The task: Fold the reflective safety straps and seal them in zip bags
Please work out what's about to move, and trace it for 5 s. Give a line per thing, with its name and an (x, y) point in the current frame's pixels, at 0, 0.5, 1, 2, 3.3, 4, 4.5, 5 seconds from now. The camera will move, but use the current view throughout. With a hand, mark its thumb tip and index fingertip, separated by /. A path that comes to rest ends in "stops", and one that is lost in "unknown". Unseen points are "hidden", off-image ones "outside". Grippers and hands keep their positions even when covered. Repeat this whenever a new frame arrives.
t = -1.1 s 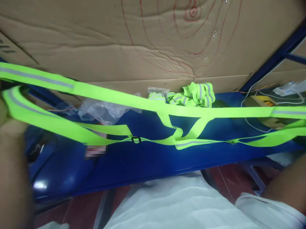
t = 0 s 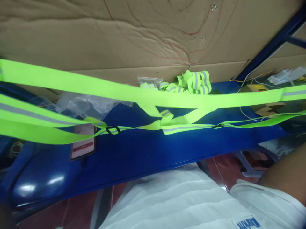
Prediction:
neon reflective safety strap harness: hidden hidden (172, 127) (177, 127) (155, 95) (159, 96) (158, 97) (164, 102)

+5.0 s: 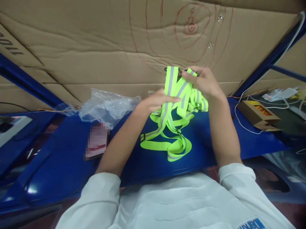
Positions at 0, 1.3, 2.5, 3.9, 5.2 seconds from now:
left hand: (182, 101)/(183, 93) (186, 111)/(186, 101) (182, 107)/(187, 99) (182, 102)/(181, 102) (183, 104)/(186, 101)

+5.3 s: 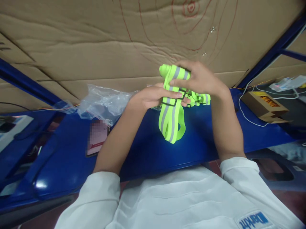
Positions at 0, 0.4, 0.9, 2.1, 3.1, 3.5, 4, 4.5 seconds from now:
neon reflective safety strap harness: (173, 99) (174, 86) (168, 90) (178, 75) (182, 75) (183, 78) (178, 76) (170, 78)
left hand: (185, 97)/(187, 93) (185, 106)/(186, 98) (182, 101)/(183, 94) (186, 88)/(183, 75) (189, 102)/(186, 98) (183, 108)/(186, 89) (181, 100)/(182, 82) (182, 98)/(180, 83)
right hand: (170, 84)/(170, 76) (174, 66)/(176, 69) (173, 64)/(172, 71) (171, 66)/(176, 54) (176, 65)/(184, 67) (177, 59)/(180, 71) (174, 55)/(174, 69) (169, 80)/(170, 82)

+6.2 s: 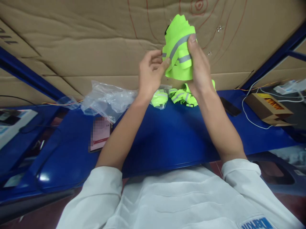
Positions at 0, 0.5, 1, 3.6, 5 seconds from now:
neon reflective safety strap harness: (179, 48) (173, 49) (154, 38) (170, 96) (174, 88)
clear plastic zip bag: hidden hidden hidden (173, 82) (178, 69)
left hand: (175, 51)/(170, 46) (169, 53)/(177, 46) (124, 25)/(150, 3) (174, 104)/(173, 96) (180, 99)/(183, 76)
right hand: (189, 38)/(176, 35) (183, 41)/(171, 32) (169, 56)/(151, 64) (173, 85)/(175, 82) (180, 78)/(179, 78)

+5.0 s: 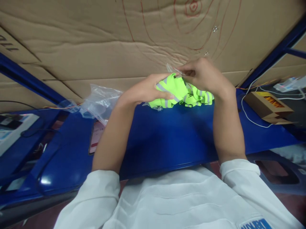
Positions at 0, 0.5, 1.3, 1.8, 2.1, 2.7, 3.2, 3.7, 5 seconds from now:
neon reflective safety strap harness: (171, 89) (175, 99) (167, 90) (163, 76) (162, 75) (159, 70) (169, 86) hidden (163, 77)
clear plastic zip bag: (174, 70) (177, 71) (173, 74) (173, 62) (172, 63) (186, 61) (172, 69) (178, 72) (174, 40)
left hand: (177, 99)/(180, 77) (178, 107)/(184, 89) (173, 96)/(174, 81) (170, 79)/(165, 62) (167, 76)/(163, 65) (167, 68)/(166, 63) (173, 90)/(172, 78) unknown
right hand: (176, 79)/(176, 79) (182, 74)/(176, 73) (179, 76)/(175, 76) (174, 78)/(171, 73) (174, 79)/(170, 74) (177, 77)/(175, 64) (174, 77)/(175, 67) (176, 72)/(170, 69) (175, 69)/(175, 65)

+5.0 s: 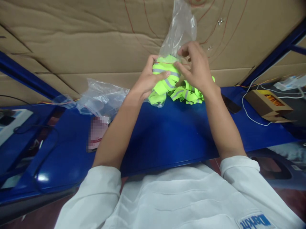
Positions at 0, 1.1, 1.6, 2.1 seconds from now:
neon reflective safety strap harness: (165, 72) (158, 56) (159, 56) (155, 40)
clear plastic zip bag: (179, 32) (163, 24) (146, 23) (133, 17)
left hand: (172, 73)/(165, 61) (150, 44)/(139, 35) unknown
right hand: (178, 63)/(178, 59) (166, 62)/(169, 52) (168, 52)/(176, 38) unknown

